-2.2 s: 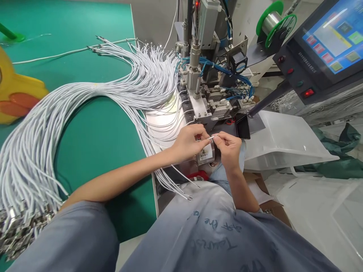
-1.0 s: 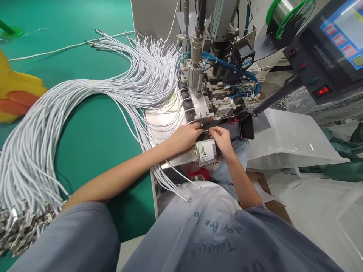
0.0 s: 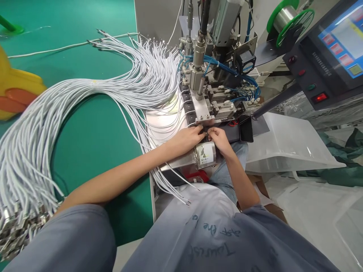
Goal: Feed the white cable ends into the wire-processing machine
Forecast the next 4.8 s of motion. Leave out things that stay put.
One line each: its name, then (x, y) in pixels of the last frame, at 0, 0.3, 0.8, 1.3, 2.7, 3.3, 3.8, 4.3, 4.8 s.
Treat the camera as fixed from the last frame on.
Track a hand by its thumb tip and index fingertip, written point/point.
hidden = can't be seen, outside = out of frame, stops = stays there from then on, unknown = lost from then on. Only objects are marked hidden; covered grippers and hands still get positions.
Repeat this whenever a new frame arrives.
white cable: (169, 143) (167, 143) (164, 149) hidden hidden hidden hidden hidden hidden
white cable: (168, 165) (168, 165) (171, 174) (169, 152) (169, 150) (169, 144) (167, 143) (167, 142) (160, 140)
left hand: (197, 137)/(202, 136) (188, 138)/(189, 144) (204, 146)/(203, 147) (215, 145)/(218, 149) (210, 142)/(210, 146) (198, 136)/(204, 136) (197, 137)/(201, 136) (192, 137)/(191, 141) (186, 133)/(187, 135)
right hand: (206, 130)/(208, 134) (209, 128)/(212, 135) (187, 181)/(183, 181) (221, 144)/(218, 142) (216, 138)/(211, 141) (209, 133)/(208, 135) (208, 132)/(209, 135) (206, 130)/(209, 136) (209, 151)/(205, 156)

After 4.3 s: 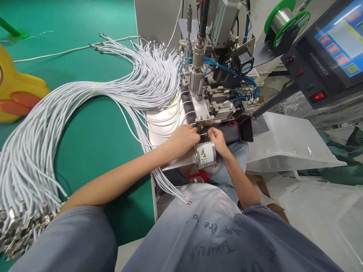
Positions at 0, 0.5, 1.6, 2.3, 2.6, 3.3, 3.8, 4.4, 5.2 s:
white cable: hidden hidden (168, 150) (170, 150) (169, 149) (168, 144) (168, 142) (168, 142) (164, 139)
left hand: (192, 137)/(192, 141) (187, 133)/(188, 135) (214, 142)/(217, 145) (211, 144)/(214, 149) (206, 141)/(207, 145) (196, 136)/(199, 137) (196, 138)/(202, 137) (192, 137)/(191, 141) (191, 131)/(192, 135)
right hand: (206, 130)/(209, 136) (209, 151)/(206, 156) (219, 140)/(217, 139) (215, 139)/(213, 143) (214, 138)/(213, 142) (211, 132)/(208, 134) (208, 132)/(208, 135) (206, 130)/(209, 136) (176, 179)/(174, 183)

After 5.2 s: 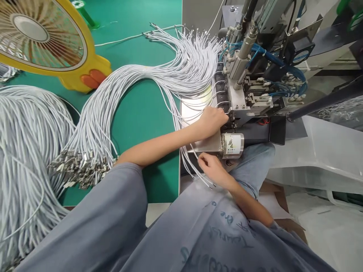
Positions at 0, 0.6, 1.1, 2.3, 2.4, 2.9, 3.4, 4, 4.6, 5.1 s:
white cable: (192, 147) (201, 129) (201, 125) (199, 126) (199, 126) (196, 125) (195, 126) (195, 126) (194, 126) (193, 122)
left hand: (222, 118)/(220, 124) (244, 128)/(244, 132) (241, 129)/(242, 135) (237, 128)/(235, 132) (237, 129)/(236, 132) (225, 125)/(227, 127) (223, 126)/(230, 126) (224, 126)/(230, 126) (216, 126)/(216, 130) (215, 119)/(216, 122)
right hand: (199, 160)/(196, 164) (249, 127)/(246, 126) (246, 128)/(242, 131) (245, 123)/(239, 131) (245, 123)/(239, 131) (239, 122)/(237, 125) (237, 121)/(237, 125) (236, 120)/(239, 127) (254, 122)/(251, 130) (190, 166)/(188, 169)

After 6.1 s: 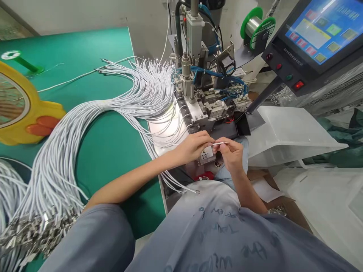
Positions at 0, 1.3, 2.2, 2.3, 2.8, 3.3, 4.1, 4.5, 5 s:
white cable: (170, 153) (171, 152) (168, 145) (169, 145) (168, 143) (165, 141) hidden hidden hidden
left hand: (211, 144)/(216, 146) (208, 141)/(207, 145) (195, 136)/(200, 135) (195, 136)/(200, 135) (191, 136)/(193, 138) (185, 132)/(187, 134) (217, 149)/(217, 150) (215, 147)/(215, 149) (213, 146)/(214, 150)
right hand: (220, 144)/(214, 144) (213, 134)/(210, 139) (206, 131)/(206, 133) (206, 130)/(206, 133) (203, 129)/(207, 134) (191, 163)/(190, 165) (214, 148)/(215, 148) (217, 144)/(213, 145) (216, 142)/(213, 146)

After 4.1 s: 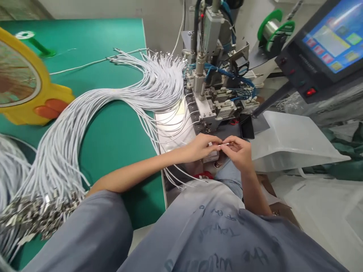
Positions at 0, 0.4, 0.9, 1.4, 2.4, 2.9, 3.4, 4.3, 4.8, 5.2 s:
left hand: (223, 147)/(222, 148) (222, 145)/(222, 147) (220, 143)/(221, 148) (216, 140)/(217, 145) (201, 132)/(205, 133) (199, 134)/(202, 134) (190, 130)/(192, 134) (217, 141)/(219, 144) (220, 142)/(218, 146) (217, 138)/(215, 142)
right hand: (221, 146)/(221, 146) (224, 142)/(219, 142) (224, 140)/(220, 144) (223, 136)/(219, 142) (211, 128)/(211, 132) (209, 127)/(212, 133) (207, 153)/(207, 155) (221, 141)/(217, 140) (220, 137)/(218, 140) (219, 137)/(216, 139)

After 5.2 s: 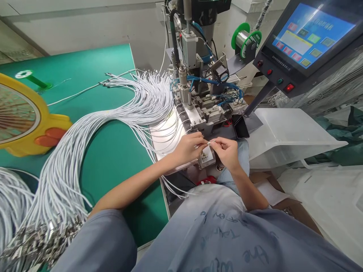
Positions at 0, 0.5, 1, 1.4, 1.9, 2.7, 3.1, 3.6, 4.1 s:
left hand: (208, 144)/(208, 147) (206, 142)/(202, 148) (204, 141)/(207, 144) (194, 139)/(195, 143) (195, 140)/(199, 141) (194, 141)/(198, 141) (189, 142)/(190, 146) stops
right hand: (210, 142)/(208, 145) (210, 141)/(208, 146) (209, 136)/(207, 139) (206, 133)/(204, 136) (204, 134)/(205, 137) (203, 133)/(207, 138) (209, 131)/(211, 136) (203, 132)/(207, 137) (211, 131)/(213, 138)

